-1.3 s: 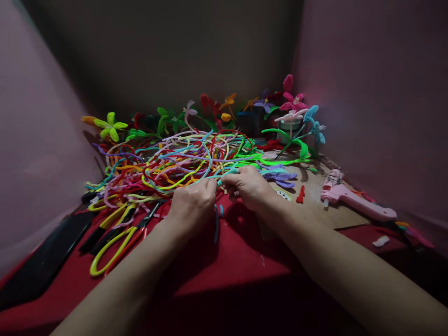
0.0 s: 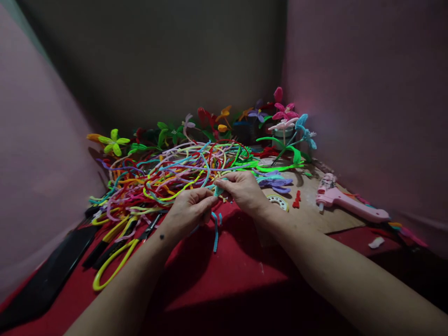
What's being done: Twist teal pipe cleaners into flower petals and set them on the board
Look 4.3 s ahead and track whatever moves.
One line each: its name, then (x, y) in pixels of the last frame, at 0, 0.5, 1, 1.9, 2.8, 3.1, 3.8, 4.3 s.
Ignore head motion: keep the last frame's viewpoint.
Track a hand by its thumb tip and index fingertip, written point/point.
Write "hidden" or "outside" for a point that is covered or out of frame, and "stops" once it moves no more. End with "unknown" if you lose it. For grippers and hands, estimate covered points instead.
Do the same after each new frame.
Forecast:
teal pipe cleaner petal: (218, 189) (218, 186) (218, 187) (214, 202) (215, 195) (206, 163) (268, 176) (268, 176)
left hand: (221, 198)/(214, 211) (221, 195)/(212, 208) (222, 198)/(216, 210) (219, 193)/(221, 194) (224, 200)/(223, 202) (217, 171)/(213, 167) (241, 162)/(236, 163) (205, 200)/(205, 202)
right hand: (215, 182)/(216, 192) (217, 171)/(214, 177) (218, 176)/(216, 179) (215, 183)/(217, 188) (216, 177)/(212, 183) (217, 183)/(214, 191) (204, 208)/(202, 210) (222, 186)/(221, 196)

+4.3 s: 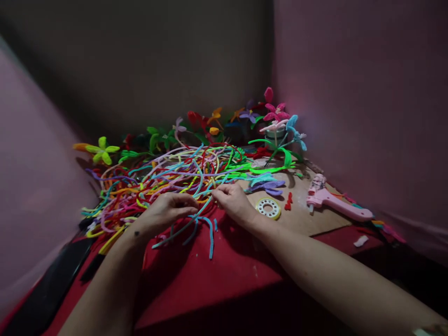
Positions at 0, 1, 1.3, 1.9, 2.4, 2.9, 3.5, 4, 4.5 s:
teal pipe cleaner: (196, 216) (203, 204) (200, 201) (200, 197) (200, 194) (193, 190) (189, 189) stops
left hand: (199, 209)/(199, 210) (190, 214)/(192, 219) (192, 200)/(192, 205) (188, 184)/(191, 188) (205, 193)/(205, 192) (200, 192)/(206, 193) (194, 188)/(198, 202) (195, 190)/(198, 203) (203, 195)/(202, 204)
right hand: (216, 193)/(215, 203) (226, 185)/(220, 185) (215, 185)/(211, 185) (215, 184)/(212, 187) (204, 192)/(204, 201) (203, 199)/(203, 210) (197, 198)/(202, 217) (206, 205)/(198, 205) (206, 201)/(206, 205)

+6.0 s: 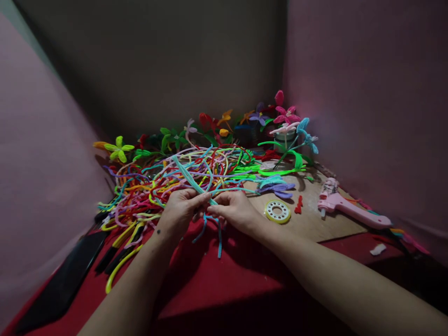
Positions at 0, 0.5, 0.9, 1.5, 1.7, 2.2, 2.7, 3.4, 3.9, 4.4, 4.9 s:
teal pipe cleaner: (198, 189) (199, 188) (198, 188) (206, 194) (206, 194) (210, 192) (212, 194) (206, 203) (211, 192) (213, 197) (210, 198)
left hand: (212, 195)/(207, 204) (212, 196)/(207, 209) (207, 191)/(203, 199) (213, 195)/(206, 203) (213, 196)/(206, 204) (215, 196)/(209, 208) (212, 208)/(212, 212) (210, 204)/(210, 194) (212, 203)/(208, 210) (209, 198)/(209, 198) (210, 199)/(209, 200)
right hand: (209, 209)/(212, 213) (210, 209)/(215, 219) (211, 208)/(212, 212) (211, 208)/(212, 212) (211, 206)/(213, 213) (216, 204)/(217, 208) (214, 209)/(218, 214) (215, 199)/(213, 205) (216, 206)/(215, 215) (214, 201)/(216, 208) (214, 203)/(211, 206)

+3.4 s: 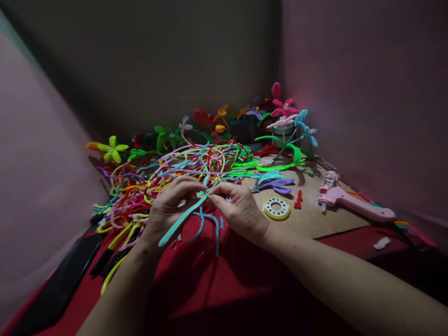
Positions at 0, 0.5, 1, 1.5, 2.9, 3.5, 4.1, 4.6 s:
teal pipe cleaner: (200, 201) (206, 190) (208, 195) (205, 196) (218, 216) (216, 210) (216, 213) (223, 193)
left hand: (205, 201)/(205, 191) (207, 201)/(204, 208) (204, 196)/(204, 196) (204, 197)/(204, 198) (211, 200)/(206, 202) (211, 199)/(209, 203) (211, 197)/(209, 202) (220, 209)/(227, 206)
right hand: (209, 197)/(207, 203) (211, 204)/(211, 213) (210, 199)/(211, 206) (209, 200)/(206, 204) (208, 210)/(209, 213) (212, 210)/(211, 218) (210, 211)/(212, 216) (219, 188)/(220, 187)

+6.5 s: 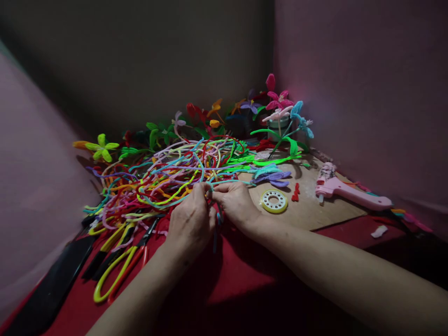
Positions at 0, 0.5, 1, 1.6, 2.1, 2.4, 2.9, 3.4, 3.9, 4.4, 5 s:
teal pipe cleaner: (209, 189) (211, 183) (210, 184) (212, 186) (216, 185) (212, 185) (212, 184) (214, 186) (215, 185) (207, 180) (203, 178)
left hand: (208, 207)/(210, 190) (213, 198)/(202, 179) (216, 198)/(211, 202) (214, 195)/(208, 198) (216, 199)/(212, 188) (214, 201)/(210, 204) (215, 191)/(211, 201) (214, 192)/(217, 192) (216, 190)/(215, 195) (205, 188)/(206, 196) (203, 190)/(201, 193)

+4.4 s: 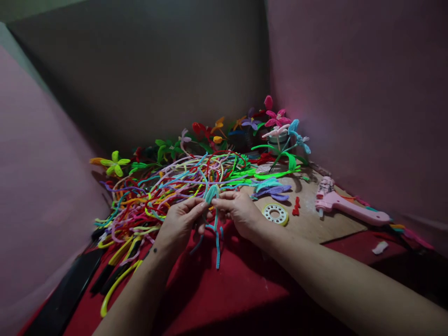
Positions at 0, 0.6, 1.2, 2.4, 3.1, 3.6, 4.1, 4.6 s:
teal pipe cleaner: (211, 195) (208, 193) (210, 197) (219, 196) (217, 198) (215, 204) (216, 208) (210, 199)
left hand: (210, 203)/(211, 210) (207, 205)/(206, 207) (211, 208)/(206, 211) (216, 206)/(215, 208) (205, 208)/(202, 208) (217, 214)/(215, 220) (218, 216)/(210, 225) (208, 203)/(204, 202)

